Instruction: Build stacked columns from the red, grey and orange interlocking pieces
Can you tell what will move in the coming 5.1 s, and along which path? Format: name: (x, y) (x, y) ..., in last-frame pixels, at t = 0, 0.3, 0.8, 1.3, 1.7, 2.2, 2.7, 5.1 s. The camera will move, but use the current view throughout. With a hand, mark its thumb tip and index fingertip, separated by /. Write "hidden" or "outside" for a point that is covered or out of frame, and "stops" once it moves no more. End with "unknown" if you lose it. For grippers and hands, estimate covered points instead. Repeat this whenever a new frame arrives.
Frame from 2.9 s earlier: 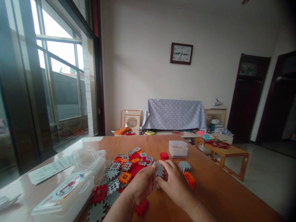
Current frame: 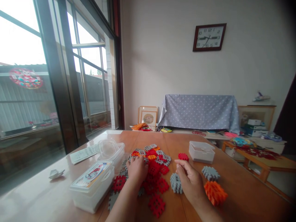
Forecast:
grey lattice interlocking piece: hidden hidden hidden (167, 162) (170, 165) (172, 170) (179, 177) (177, 180)
left hand: (146, 165)/(145, 161) (145, 164)/(145, 163) (148, 155)/(149, 157) (162, 159)/(162, 164) (166, 160)/(165, 166) (169, 163)/(167, 166) (169, 169)/(168, 169) (168, 187)/(170, 178)
right hand: (179, 166)/(175, 163) (179, 165)/(176, 163) (181, 165)/(177, 164) (178, 165)/(175, 159) (179, 164)/(175, 160) (177, 182)/(170, 160) (183, 182)/(178, 165) (182, 175)/(183, 180)

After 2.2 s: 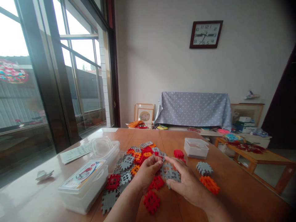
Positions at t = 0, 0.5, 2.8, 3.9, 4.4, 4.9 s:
grey lattice interlocking piece: (167, 168) (174, 174) (172, 178) stops
grey lattice interlocking piece: hidden hidden hidden hidden (165, 164) (174, 166)
left hand: (164, 160)/(162, 164) (164, 166)/(163, 167) (163, 184)/(165, 175) (135, 157)/(135, 154) (166, 166)/(161, 158) (166, 166)/(164, 163)
right hand: (171, 180)/(165, 158) (177, 179)/(173, 162) (177, 171)/(177, 176) (179, 162)/(177, 164) (170, 171)/(169, 155) (176, 173)/(172, 160)

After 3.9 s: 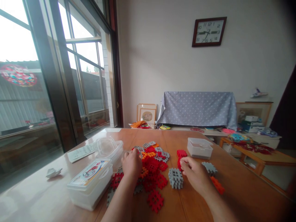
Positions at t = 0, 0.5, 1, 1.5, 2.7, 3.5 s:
grey lattice interlocking piece: hidden (168, 163) (177, 166) (175, 174) stops
left hand: (138, 157)/(139, 153) (169, 166)/(164, 157) (169, 165)/(167, 162) (168, 171)/(167, 166) (172, 192)/(171, 173) (175, 191)/(172, 174)
right hand: (182, 162)/(180, 163) (173, 170)/(172, 154) (179, 172)/(175, 160) (180, 176)/(176, 163) (189, 184)/(189, 187) (186, 187)/(185, 187)

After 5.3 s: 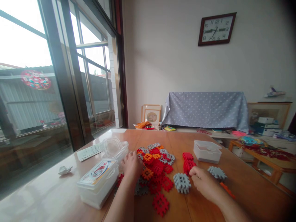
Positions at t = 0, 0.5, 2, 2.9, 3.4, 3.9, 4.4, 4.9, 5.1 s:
grey lattice interlocking piece: hidden hidden (162, 156) (183, 167) (185, 178) stops
left hand: (139, 160)/(137, 155) (142, 162)/(141, 160) (162, 155)/(158, 154) (173, 162)/(172, 166) (171, 181)/(173, 177) (179, 191)/(178, 177) stops
right hand: (194, 176)/(192, 179) (192, 170)/(191, 174) (182, 170)/(180, 161) (187, 177)/(179, 160) (192, 185)/(181, 170) (190, 187)/(181, 172) (190, 186)/(182, 169) (190, 182)/(181, 169) (190, 183)/(181, 169)

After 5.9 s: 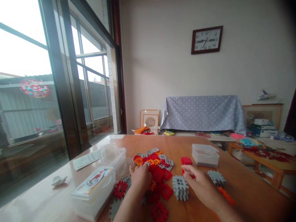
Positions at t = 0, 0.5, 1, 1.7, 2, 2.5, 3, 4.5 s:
grey lattice interlocking piece: hidden hidden hidden (174, 167) (177, 167) (172, 168) (175, 170) (179, 183)
left hand: (148, 174)/(149, 174) (145, 168)/(146, 168) (143, 159)/(146, 159) (172, 168)/(170, 167) (175, 166)/(174, 170) (168, 167)/(169, 163) (170, 169)/(170, 166) (166, 174)/(164, 171)
right hand: (185, 174)/(181, 168) (185, 173)/(181, 168) (186, 171)/(183, 166) (180, 173)/(177, 171) (182, 172)/(178, 167) (178, 176)/(175, 167) (181, 172)/(178, 163) (185, 180)/(182, 168)

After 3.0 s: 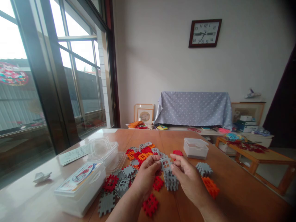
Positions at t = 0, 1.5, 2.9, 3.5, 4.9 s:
grey lattice interlocking piece: (166, 163) (170, 177) stops
left hand: (162, 162)/(162, 160) (157, 167)/(156, 165) (130, 161)/(131, 162) unknown
right hand: (172, 165)/(170, 156) (176, 172)/(174, 161) (177, 162)/(174, 158) (176, 162)/(174, 160) (168, 169)/(167, 159)

